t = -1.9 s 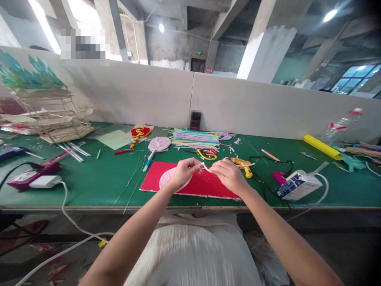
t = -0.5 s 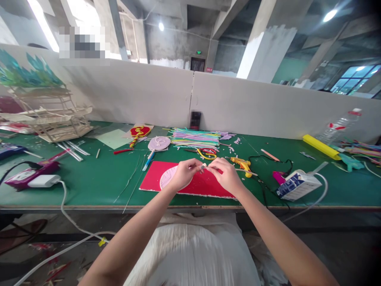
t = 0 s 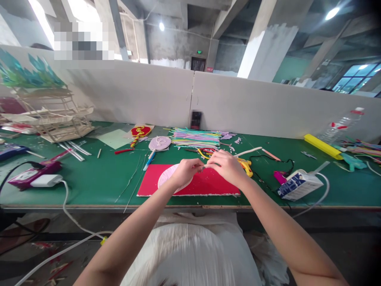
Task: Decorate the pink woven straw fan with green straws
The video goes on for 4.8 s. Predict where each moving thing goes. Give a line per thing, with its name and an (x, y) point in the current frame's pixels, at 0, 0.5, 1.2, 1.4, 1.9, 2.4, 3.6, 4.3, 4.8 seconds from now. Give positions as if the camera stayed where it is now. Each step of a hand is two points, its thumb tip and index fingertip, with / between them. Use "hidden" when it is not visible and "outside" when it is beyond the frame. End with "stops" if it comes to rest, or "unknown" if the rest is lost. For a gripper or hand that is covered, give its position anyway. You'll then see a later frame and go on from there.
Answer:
large pink woven fan: (173, 176) (174, 178) (175, 178) (176, 180) (177, 181) (178, 181) (179, 181) stops
cream pipe cleaner: (237, 155) (206, 165) (242, 178) (247, 168) (207, 163) (241, 174) (215, 167) (216, 166) (211, 165)
left hand: (202, 167)/(204, 170) (204, 168)/(205, 172) (203, 166)/(205, 168) (206, 168)/(206, 172) (207, 167)/(202, 161) (207, 163)/(200, 162) (207, 164)/(200, 162) (206, 165)/(202, 171) (207, 169)/(205, 175)

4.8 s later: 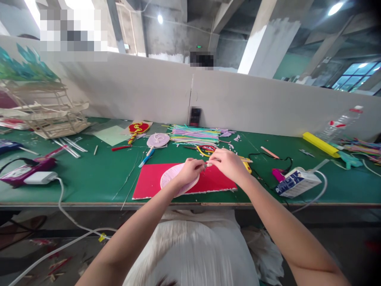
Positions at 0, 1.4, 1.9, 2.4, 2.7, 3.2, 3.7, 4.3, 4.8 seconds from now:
left hand: (205, 166)/(203, 172) (206, 166)/(203, 173) (205, 163)/(204, 168) (202, 163)/(205, 167) (204, 167)/(205, 173) (204, 162)/(205, 164) (200, 162)/(202, 160) (206, 166)/(204, 168) (203, 160)/(202, 158)

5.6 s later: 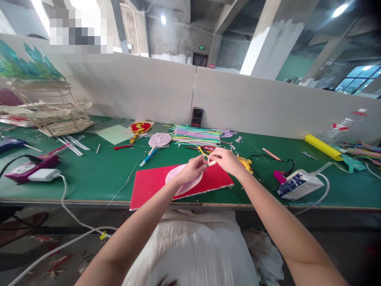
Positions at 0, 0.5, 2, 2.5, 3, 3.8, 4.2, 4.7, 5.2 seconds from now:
right hand: (210, 156)/(209, 160) (213, 163)/(210, 167) (209, 166)/(208, 170) (210, 165)/(209, 167) (208, 158)/(207, 161) (211, 167)/(210, 170) (209, 158)/(211, 161) (207, 159)/(209, 163) (211, 162)/(211, 166)

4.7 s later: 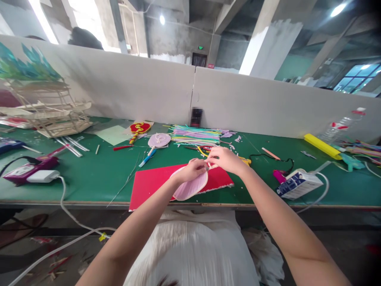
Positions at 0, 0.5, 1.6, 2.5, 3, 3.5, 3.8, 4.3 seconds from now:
large pink woven fan: (189, 182) (190, 182) (192, 185) (190, 182) (194, 187) (193, 188) (193, 187) (194, 192)
left hand: (206, 168)/(207, 171) (205, 165)/(205, 168) (208, 169)/(207, 172) (205, 164)/(204, 168) (212, 171)/(213, 172) (210, 171)/(211, 171) (212, 172)/(211, 170) (210, 174)/(211, 174)
right hand: (207, 159)/(209, 163) (211, 162)/(211, 166) (209, 162)/(211, 164) (211, 164)/(210, 167) (210, 169)/(216, 171) (208, 168)/(209, 167) stops

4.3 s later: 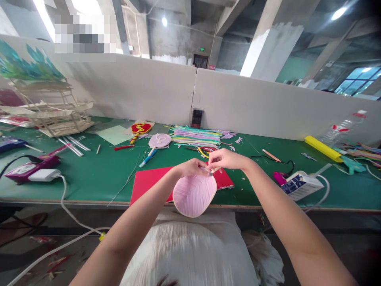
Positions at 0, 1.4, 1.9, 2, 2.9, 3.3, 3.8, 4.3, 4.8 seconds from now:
large pink woven fan: (194, 193) (195, 154) (191, 154) (191, 154) (189, 152) (192, 152) (203, 147) (190, 152) (191, 151)
cream pipe cleaner: (214, 169) (223, 160) hidden hidden hidden hidden hidden hidden hidden
left hand: (211, 175)/(211, 175) (226, 182)/(225, 183) (209, 168)/(204, 159) (208, 170)/(204, 161) (204, 169)/(201, 160) (203, 174)/(201, 162) (210, 172)/(207, 163) (204, 168)/(202, 163) (204, 170)/(203, 165)
right hand: (210, 168)/(210, 169) (227, 153)/(227, 161) (213, 173)/(210, 174) (211, 172)/(209, 175) (208, 168)/(207, 174) (205, 176)/(207, 182) (218, 167)/(216, 172) (212, 169)/(210, 176) (209, 170)/(211, 176)

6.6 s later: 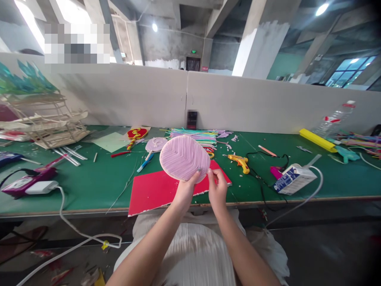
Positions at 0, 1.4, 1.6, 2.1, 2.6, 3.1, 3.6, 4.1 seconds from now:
large pink woven fan: (185, 158) (182, 162) (184, 164) (187, 161) (187, 155) (223, 148) (200, 150) (183, 154)
left hand: (201, 172)/(197, 161) (193, 178)/(195, 168) (193, 180)/(195, 172) (195, 178)/(197, 168) (197, 171)/(197, 160) (196, 177)/(194, 164) (204, 183)/(205, 166) (194, 166)/(190, 160)
right hand: (211, 172)/(208, 176) (202, 177)/(203, 180) (201, 178)/(200, 180) (201, 175)/(202, 178) (201, 169)/(203, 173) (216, 166)/(216, 170) (211, 169)/(213, 173) (201, 169)/(202, 177)

